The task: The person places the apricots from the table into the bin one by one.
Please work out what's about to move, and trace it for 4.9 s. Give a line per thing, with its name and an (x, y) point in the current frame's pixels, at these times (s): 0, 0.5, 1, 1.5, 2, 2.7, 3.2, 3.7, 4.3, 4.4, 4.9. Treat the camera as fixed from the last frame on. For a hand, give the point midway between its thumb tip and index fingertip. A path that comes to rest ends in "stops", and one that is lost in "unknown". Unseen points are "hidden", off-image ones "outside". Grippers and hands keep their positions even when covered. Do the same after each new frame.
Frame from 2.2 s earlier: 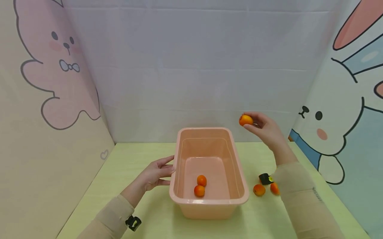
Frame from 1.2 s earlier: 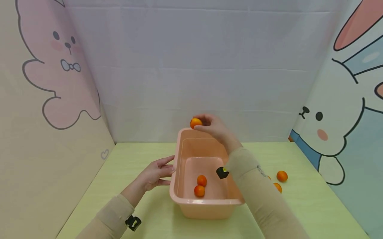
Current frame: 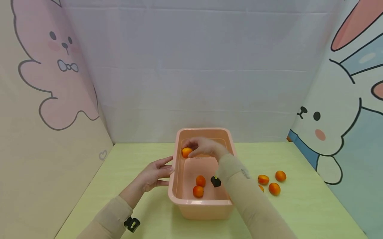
orange-red apricot: (187, 153) (188, 162) (188, 195) stops
right hand: (184, 153) (186, 163) (185, 163) (184, 149) (197, 135) (229, 138) (251, 154) (266, 169) (273, 179) (273, 180) (272, 184)

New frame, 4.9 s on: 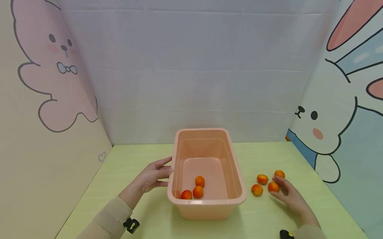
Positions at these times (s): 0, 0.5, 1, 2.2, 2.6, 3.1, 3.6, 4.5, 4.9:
orange-red apricot: (274, 188) (274, 187) (277, 183) (261, 127) (245, 115) (219, 111) (198, 121) (189, 142) (188, 154)
right hand: (271, 183) (271, 185) (274, 182) (259, 126) (244, 113) (218, 110) (197, 120) (187, 142) (186, 154)

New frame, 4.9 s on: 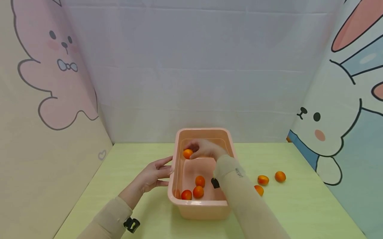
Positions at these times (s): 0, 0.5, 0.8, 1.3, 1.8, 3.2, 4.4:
orange-red apricot: (188, 154) (188, 160) (191, 179) stops
right hand: (186, 154) (185, 159) (185, 158) (188, 147) (207, 137) (265, 158) (279, 172)

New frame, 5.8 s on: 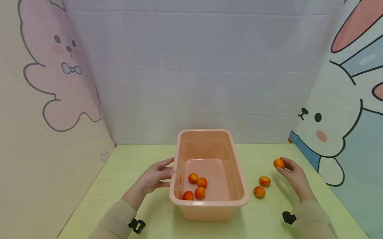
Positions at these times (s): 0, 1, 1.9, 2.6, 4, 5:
orange-red apricot: (279, 164) (259, 128) (214, 113) (199, 133) (192, 162) (192, 162)
right hand: (277, 162) (258, 126) (213, 113) (198, 133) (192, 148) (212, 130)

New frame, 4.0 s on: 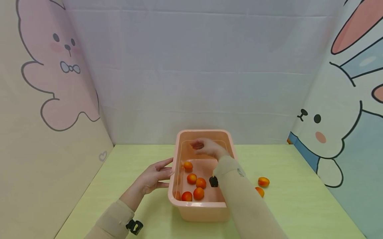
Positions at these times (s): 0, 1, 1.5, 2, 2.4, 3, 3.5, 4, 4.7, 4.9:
orange-red apricot: (260, 193) (260, 193) (260, 193) (260, 193) (260, 193) (259, 193) (258, 193) (262, 189) (266, 156) (262, 145)
right hand: (191, 149) (212, 131) (234, 139) (251, 162) (258, 175) (257, 187) (256, 191) (260, 188) (264, 156) (261, 144)

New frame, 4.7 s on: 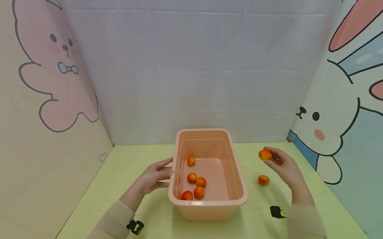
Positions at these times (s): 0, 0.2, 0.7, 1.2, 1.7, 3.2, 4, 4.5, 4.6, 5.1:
orange-red apricot: (265, 155) (261, 143) (244, 121) (218, 109) (201, 122) (195, 150) (192, 159) stops
right hand: (263, 154) (260, 143) (243, 121) (217, 110) (199, 122) (192, 150) (196, 130) (217, 123) (223, 124) (243, 142)

